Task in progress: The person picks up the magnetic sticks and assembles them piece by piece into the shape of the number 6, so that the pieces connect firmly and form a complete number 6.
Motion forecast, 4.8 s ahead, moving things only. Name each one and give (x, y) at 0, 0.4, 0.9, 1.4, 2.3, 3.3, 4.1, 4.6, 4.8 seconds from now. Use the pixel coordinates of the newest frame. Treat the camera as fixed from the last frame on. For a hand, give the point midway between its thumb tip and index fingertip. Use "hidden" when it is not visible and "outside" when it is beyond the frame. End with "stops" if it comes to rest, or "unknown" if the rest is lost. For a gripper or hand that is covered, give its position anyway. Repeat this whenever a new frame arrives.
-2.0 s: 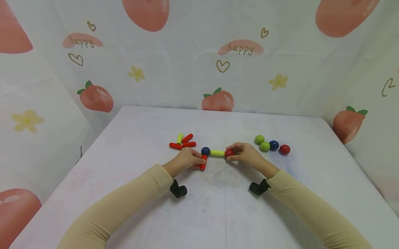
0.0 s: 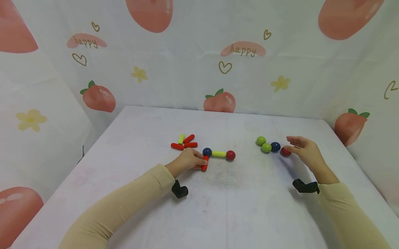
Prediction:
red magnetic ball: (286, 151) (286, 151) (286, 151) (287, 146) (263, 147) (225, 170) (209, 177) (206, 176) (205, 175)
right hand: (285, 142) (284, 148) (282, 149) (284, 144) (259, 147) (221, 170) (205, 177) stops

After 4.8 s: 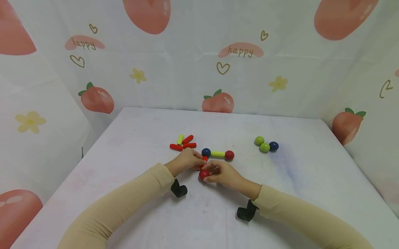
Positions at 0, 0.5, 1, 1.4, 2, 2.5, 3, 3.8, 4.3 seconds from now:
left hand: (203, 163) (203, 163) (203, 162) (203, 162) (197, 152) (178, 132) (171, 141) (174, 149) (175, 150)

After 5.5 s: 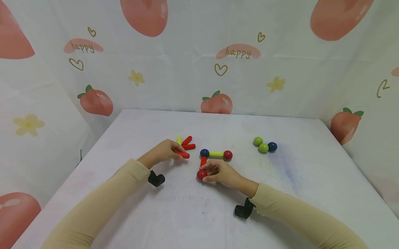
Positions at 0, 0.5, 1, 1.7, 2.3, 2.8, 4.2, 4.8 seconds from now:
red magnetic stick: (183, 154) (186, 164) (189, 177) (190, 186) (195, 187) (197, 188) stops
left hand: (183, 157) (184, 167) (187, 181) (189, 189) (195, 188) (197, 187) stops

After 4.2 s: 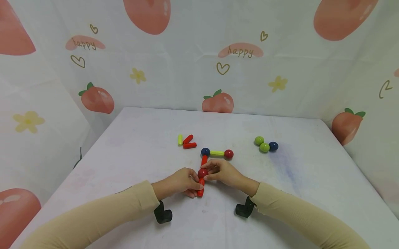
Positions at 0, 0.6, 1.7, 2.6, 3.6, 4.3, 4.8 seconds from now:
blue magnetic ball: (274, 147) (274, 147) (274, 147) (274, 147) (273, 146) (275, 146) (278, 138)
right hand: (201, 174) (201, 174) (212, 163) (265, 130) (272, 146) (274, 146) (276, 137)

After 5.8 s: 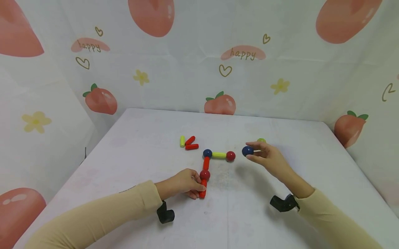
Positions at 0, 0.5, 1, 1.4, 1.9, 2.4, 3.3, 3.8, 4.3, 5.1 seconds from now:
blue magnetic ball: (247, 151) (228, 169) (215, 188) (208, 199) (204, 203) stops
right hand: (245, 151) (226, 170) (211, 190) (205, 201) (203, 205) (201, 204) stops

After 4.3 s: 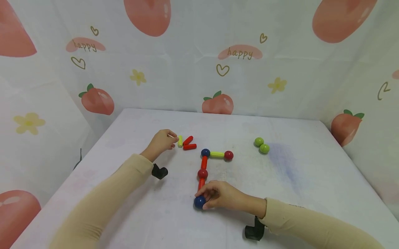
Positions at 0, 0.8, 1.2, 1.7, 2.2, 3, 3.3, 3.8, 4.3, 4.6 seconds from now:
yellow-green magnetic stick: (180, 141) (180, 141) (180, 141) (180, 138) (207, 141) (224, 174) (225, 176) stops
left hand: (175, 140) (177, 142) (175, 143) (177, 137) (207, 139) (224, 173) (224, 176) (225, 177) (220, 153) (207, 152)

